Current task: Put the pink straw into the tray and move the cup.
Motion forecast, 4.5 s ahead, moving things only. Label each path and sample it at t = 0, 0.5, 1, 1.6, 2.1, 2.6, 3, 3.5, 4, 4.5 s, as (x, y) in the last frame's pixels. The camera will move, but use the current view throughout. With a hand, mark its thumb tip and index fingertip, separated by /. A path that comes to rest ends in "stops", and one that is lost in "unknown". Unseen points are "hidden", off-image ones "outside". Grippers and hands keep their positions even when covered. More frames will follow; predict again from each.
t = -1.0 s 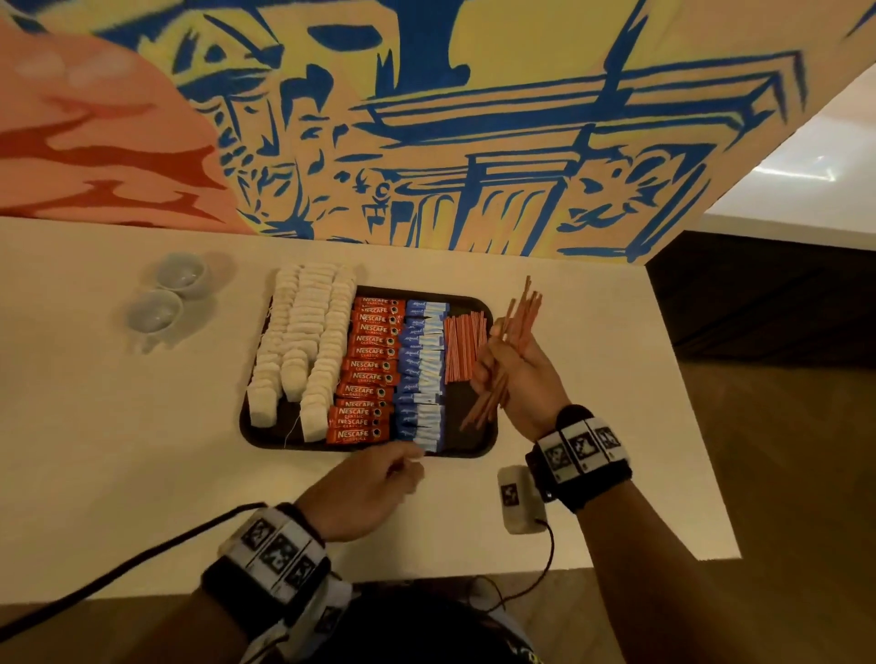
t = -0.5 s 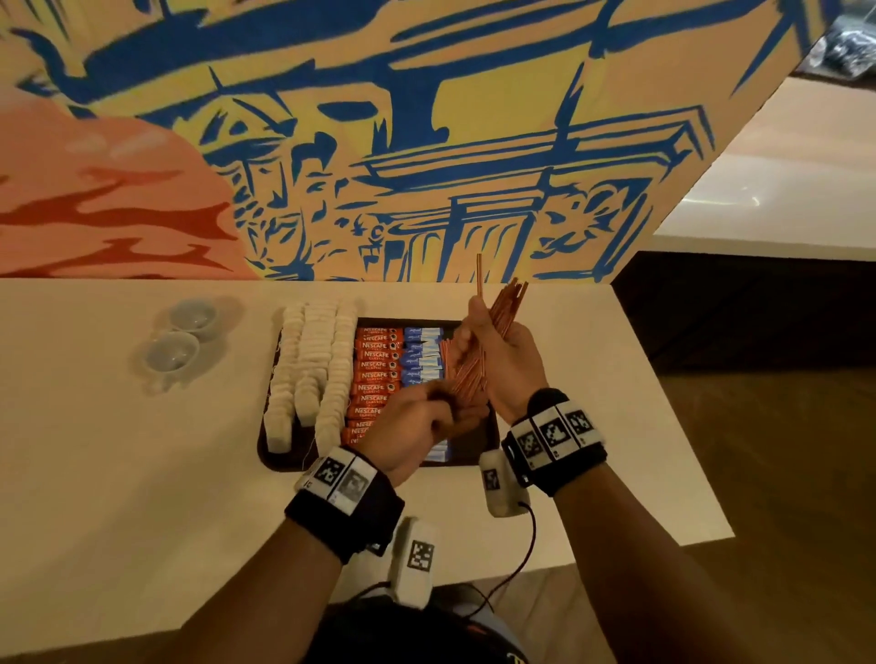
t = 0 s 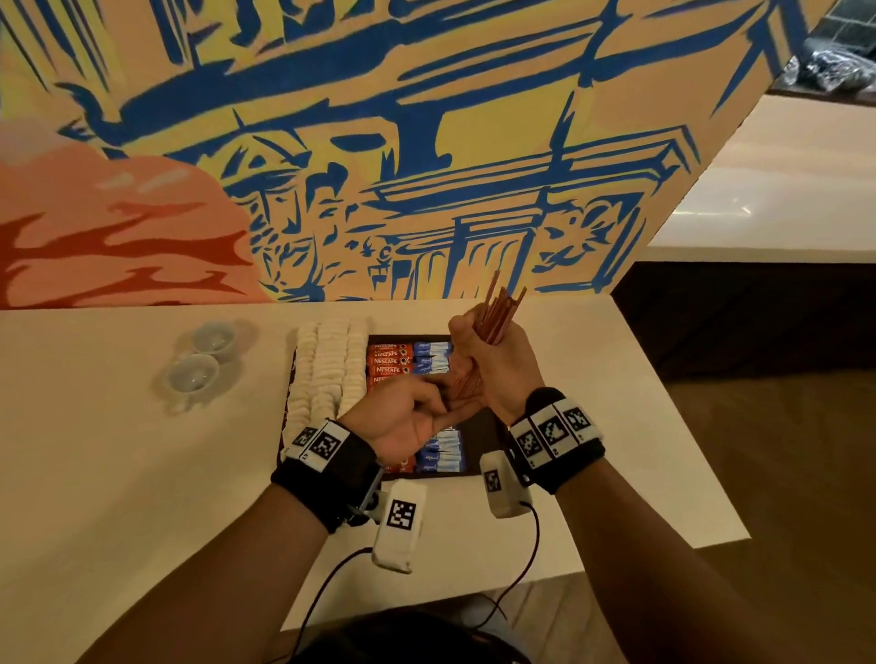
bunch of pink straws: (483, 342) (485, 336) (491, 324) (477, 320) (472, 372) (469, 377) (470, 377) (449, 370) (442, 339) (439, 329)
dark tray of sachets: (394, 405) (394, 405) (394, 405) (394, 405) (394, 405) (394, 405) (393, 406) (371, 402) (370, 370) (369, 357)
left hand: (447, 411)/(485, 383) (449, 330)/(467, 268) (439, 320)/(452, 289) (449, 372)/(467, 366) (312, 490)/(310, 499) (274, 475)/(271, 473) (284, 469)/(282, 474) (256, 467)/(253, 463) (263, 430)/(262, 420) (260, 412)/(263, 400)
right hand: (449, 315)/(460, 337) (453, 325)/(458, 352) (471, 293)/(472, 338) (473, 281)/(475, 313) (470, 364)/(478, 371) (467, 372)/(484, 362) (499, 400)/(517, 390) (486, 440)/(485, 427) (477, 404)/(475, 390) (474, 388)/(474, 376)

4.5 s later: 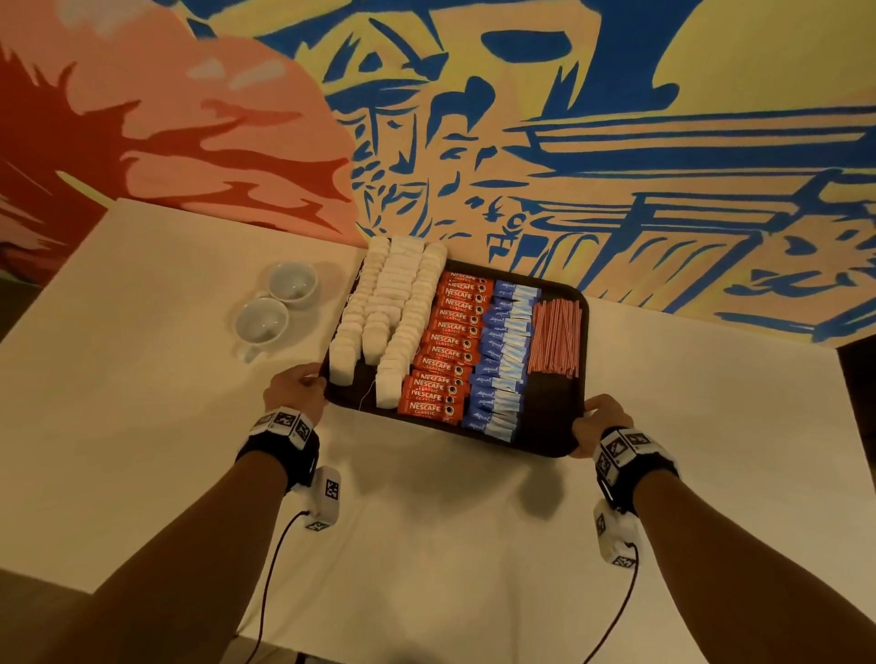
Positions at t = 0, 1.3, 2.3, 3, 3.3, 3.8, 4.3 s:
white cup: (261, 322) (211, 321) (235, 265) (224, 255) (329, 254) (577, 333) (622, 316)
white cup: (292, 283) (292, 283) (289, 279) (308, 271) (424, 300) (675, 376) (653, 383)
left hand: (322, 381)/(327, 369) (189, 345)/(193, 355) (232, 292)/(233, 295) (217, 287)/(220, 290) (304, 282)/(308, 291) (558, 330)/(560, 344) (611, 326)/(608, 331)
right hand: (581, 431)/(585, 414) (277, 318)/(278, 317) (260, 299)/(259, 305) (286, 295)/(295, 299) (408, 339)/(410, 345) (657, 413)/(661, 426) (645, 420)/(648, 428)

